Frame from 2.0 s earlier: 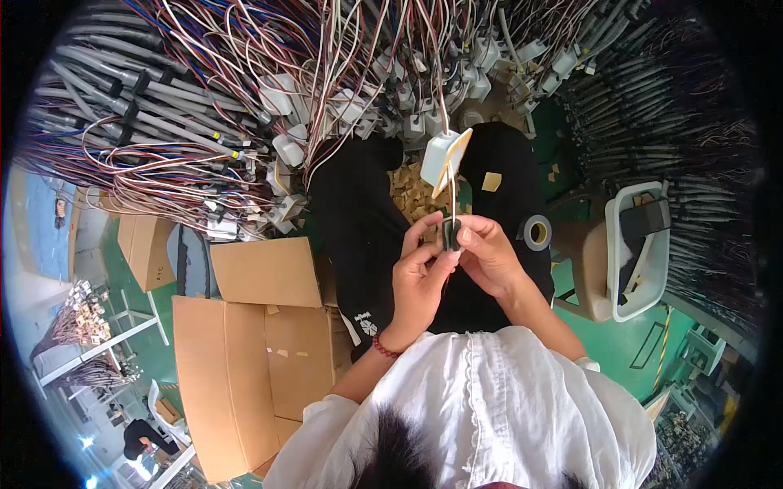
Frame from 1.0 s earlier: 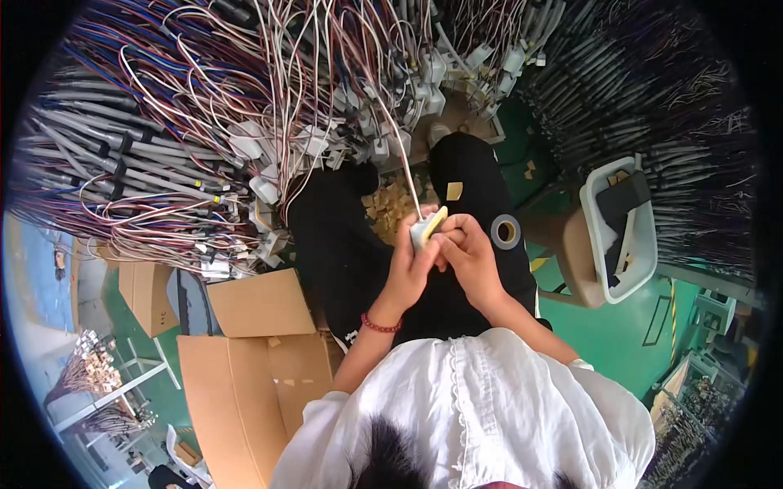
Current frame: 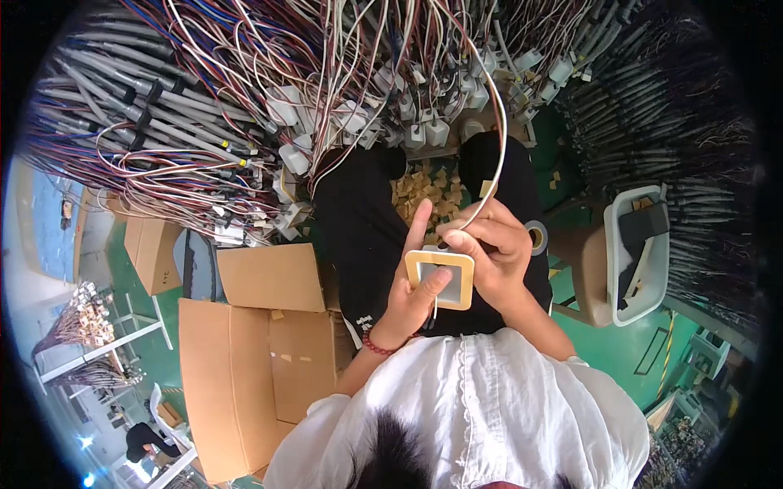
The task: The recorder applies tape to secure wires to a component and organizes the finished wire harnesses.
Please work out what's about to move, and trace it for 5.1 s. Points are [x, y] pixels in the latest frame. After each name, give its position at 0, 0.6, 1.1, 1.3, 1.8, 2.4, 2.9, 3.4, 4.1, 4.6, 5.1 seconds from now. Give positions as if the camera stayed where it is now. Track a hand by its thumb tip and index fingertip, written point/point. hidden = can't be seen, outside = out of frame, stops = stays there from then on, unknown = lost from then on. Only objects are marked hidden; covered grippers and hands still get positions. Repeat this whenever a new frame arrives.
white square plastic housing with yellow rim: [439, 279] [430, 288] [437, 268] [445, 274] [432, 255] [451, 234] [425, 232] [438, 238] [431, 247] [440, 270] [446, 296]
red and white wire lead: [472, 218] [474, 224] [481, 224] [488, 223] [441, 187] [438, 179] [421, 176] [439, 181] [435, 201] [438, 215] [470, 240]
grey tape roll: [536, 237] [536, 237] [536, 237] [536, 237] [536, 237] [536, 237] [536, 237] [536, 237] [510, 250] [492, 280] [475, 268]
black foam pad: hidden hidden [451, 251] [444, 241] [428, 219] [433, 208] [418, 218] [437, 227] hidden hidden hidden
left hand: [450, 272]/[415, 209] [432, 278]/[442, 209] [440, 271]/[400, 203] [452, 275]/[412, 200] [400, 238]/[420, 198] [431, 239]/[424, 186] [396, 218]/[423, 198] [418, 217]/[447, 207] [467, 257]/[463, 237] [460, 270]/[457, 246] [461, 309]/[429, 181]
right hand: [448, 238]/[446, 229] [442, 259]/[438, 245] [458, 264]/[447, 242] [458, 261]/[450, 249] [548, 215]/[525, 218] [456, 263]/[459, 270] [441, 277]/[436, 264] [449, 286]/[446, 274] [502, 278]/[506, 229] [485, 311]/[477, 261] [478, 297]/[450, 258]

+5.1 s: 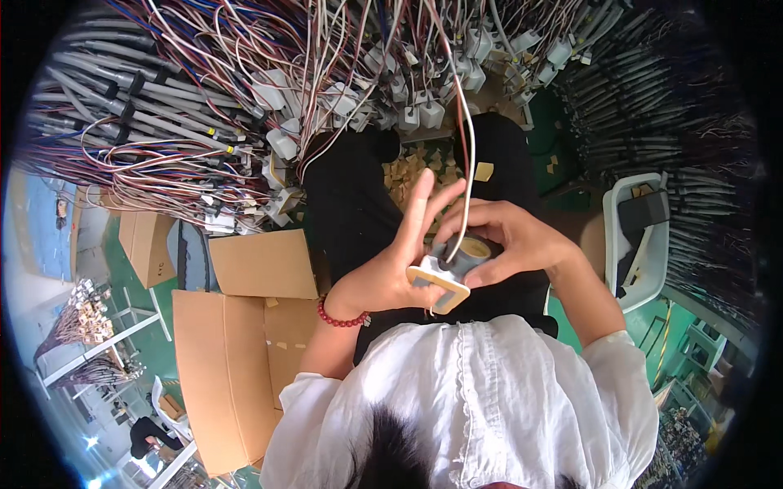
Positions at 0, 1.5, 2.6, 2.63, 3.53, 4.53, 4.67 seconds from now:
white square plastic housing with yellow rim: [438, 284] [424, 284] [425, 271] [425, 273] [410, 263] [419, 286] [421, 295]
red and white wire lead: [464, 225] [464, 233] [472, 228] [472, 230] [455, 208] [452, 231] [461, 236]
grey tape roll: [469, 254] [489, 289] [461, 247] [460, 247] [432, 248] [436, 256] [428, 248]
left hand: [454, 298]/[419, 162] [434, 270]/[423, 241] [415, 256]/[404, 260] [415, 258]/[404, 262] [397, 260]/[391, 272] [400, 272]/[393, 278] [407, 283]/[396, 286]
right hand: [473, 285]/[442, 244] [504, 324]/[457, 277] [466, 277]/[444, 212] [465, 278]/[441, 215] [466, 226]/[440, 264] [469, 257]/[444, 254] [451, 290]/[420, 222]

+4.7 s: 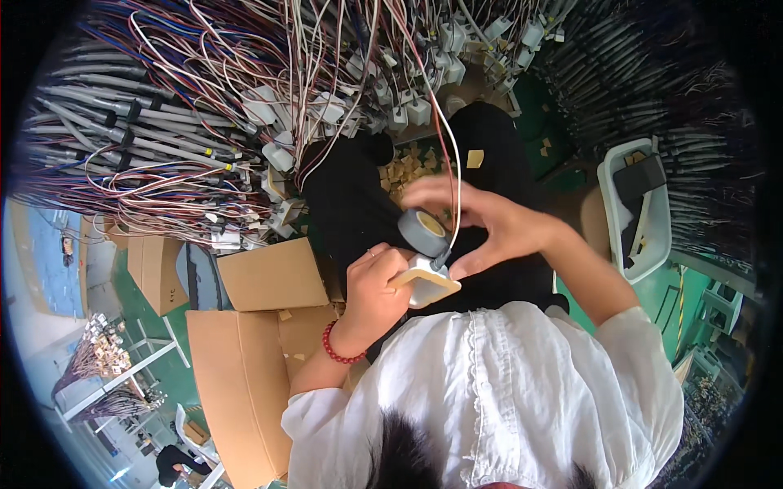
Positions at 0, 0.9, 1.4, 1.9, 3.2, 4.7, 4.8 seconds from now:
white square plastic housing with yellow rim: [426, 282] [417, 287] [422, 283] [414, 244] hidden hidden hidden
red and white wire lead: [458, 220] [449, 215] [449, 206] [464, 203] hidden hidden hidden
grey tape roll: [423, 231] [454, 240] [438, 232] [490, 249] [522, 208] stops
white square plastic housing with yellow rim: hidden hidden hidden hidden hidden [334, 316] [354, 293]
red and white wire lead: hidden hidden hidden hidden [414, 130] [356, 231] [370, 236]
left hand: [411, 273]/[400, 276] [420, 273]/[426, 256] [423, 271]/[430, 250] [392, 238]/[413, 229] [372, 182]/[372, 177] [332, 322]/[319, 306] [359, 294]/[339, 270]
right hand: [453, 271]/[414, 210] [452, 270]/[420, 241] [458, 241]/[426, 174] [457, 246]/[457, 258] [400, 150]/[389, 140] [352, 247]/[350, 242] [364, 261]/[362, 249]

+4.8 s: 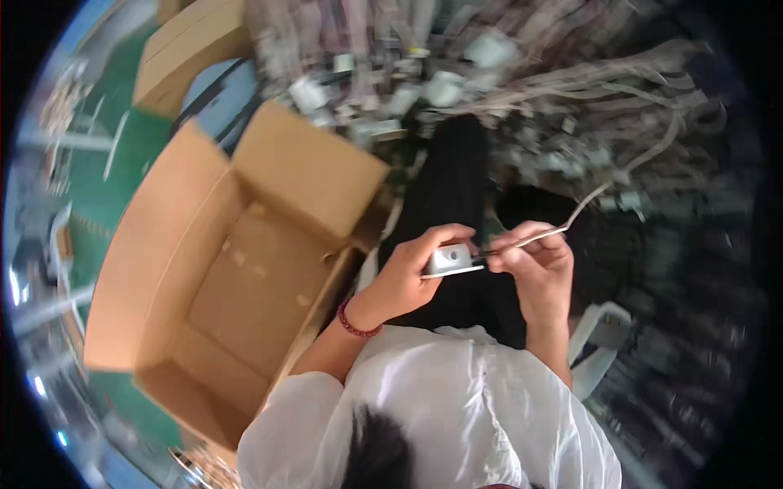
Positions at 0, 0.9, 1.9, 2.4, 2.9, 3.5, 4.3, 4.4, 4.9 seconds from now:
white square plastic housing with yellow rim: [450, 260] [505, 283] [510, 303] [521, 285] [515, 263] [586, 168] [585, 190] [591, 198] [581, 186]
red and white wire lead: [536, 237] [579, 296] [583, 305] [573, 285] [562, 278] [519, 244] [537, 263] stops
left hand: [447, 263]/[463, 233] [493, 280]/[525, 256] [516, 326]/[519, 296] [519, 299]/[526, 247] [506, 263]/[516, 256] [492, 267]/[493, 268] [508, 277]/[511, 285] stops
right hand: [510, 248]/[511, 238] [536, 285]/[548, 274] [542, 302]/[553, 290] [543, 281]/[538, 276] [544, 274]/[532, 265] [581, 244]/[570, 230] [533, 270]/[527, 260] [535, 270]/[529, 259] [533, 284]/[530, 271]

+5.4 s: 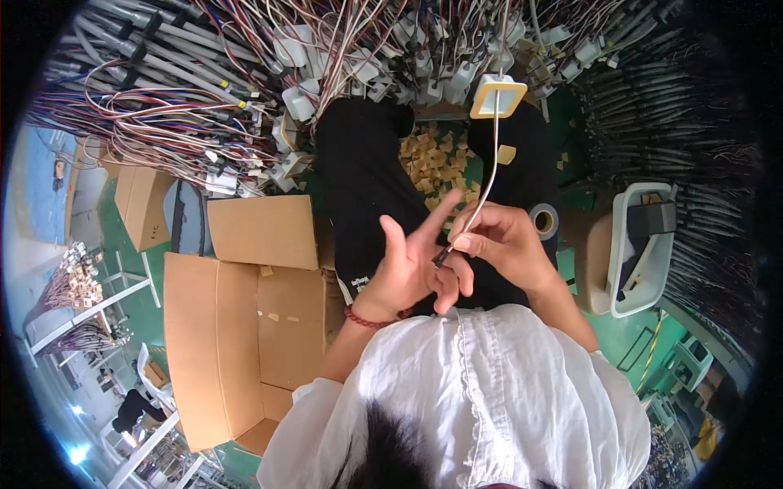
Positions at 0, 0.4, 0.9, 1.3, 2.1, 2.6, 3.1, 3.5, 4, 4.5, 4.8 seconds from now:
white square plastic housing with yellow rim: [498, 98] [507, 105] [514, 111] [450, 106] [468, 112] [491, 121] [484, 110] [490, 102] [483, 99] [481, 100] [521, 114]
red and white wire lead: [473, 216] [476, 216] [461, 214] [415, 233] [426, 237] [461, 183] [471, 186] [452, 172] [449, 173] [448, 170] [478, 192]
black foam pad: hidden hidden hidden hidden hidden hidden hidden hidden hidden [651, 268] [487, 222]
left hand: [375, 215]/[461, 199] [383, 225]/[463, 198] [428, 259]/[456, 209] [393, 277]/[417, 222] [395, 291]/[416, 234] [406, 241]/[397, 209] [431, 216]/[428, 220] [437, 202]/[444, 203] [435, 201]/[443, 203] [439, 201]/[445, 200] [457, 219]/[465, 216]
right hand: [458, 240]/[453, 238] [449, 244]/[446, 237] [445, 239]/[472, 212] [443, 225]/[424, 209] [450, 229]/[443, 224] [443, 248]/[449, 234] [510, 230]/[512, 216] [611, 280]/[612, 270] [606, 290]/[611, 284] [641, 270]/[646, 267] [492, 237]/[501, 222]

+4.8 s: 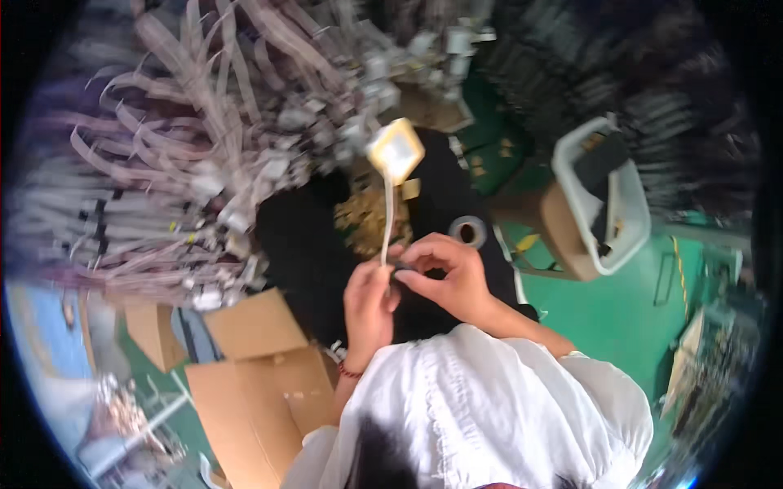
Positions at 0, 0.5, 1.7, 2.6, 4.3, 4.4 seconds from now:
white square plastic housing with yellow rim: [395, 150] [370, 163] [358, 165] [354, 159] [363, 164] [361, 164]
red and white wire lead: [387, 238] [372, 248] [377, 245] [367, 238] [381, 228] [381, 228]
black foam pad: [399, 263] [379, 278] [385, 258] [383, 234] [379, 257] [380, 257]
left hand: [377, 270]/[384, 264] [360, 275]/[371, 270] [371, 271]/[381, 265] [366, 267]/[374, 262] [381, 272]/[380, 270] [382, 272]/[380, 271]
right hand: [409, 273]/[411, 258] [390, 274]/[383, 270] [392, 252]/[389, 252] [392, 228]/[389, 234] [382, 258]/[372, 250] [381, 257]/[372, 250]

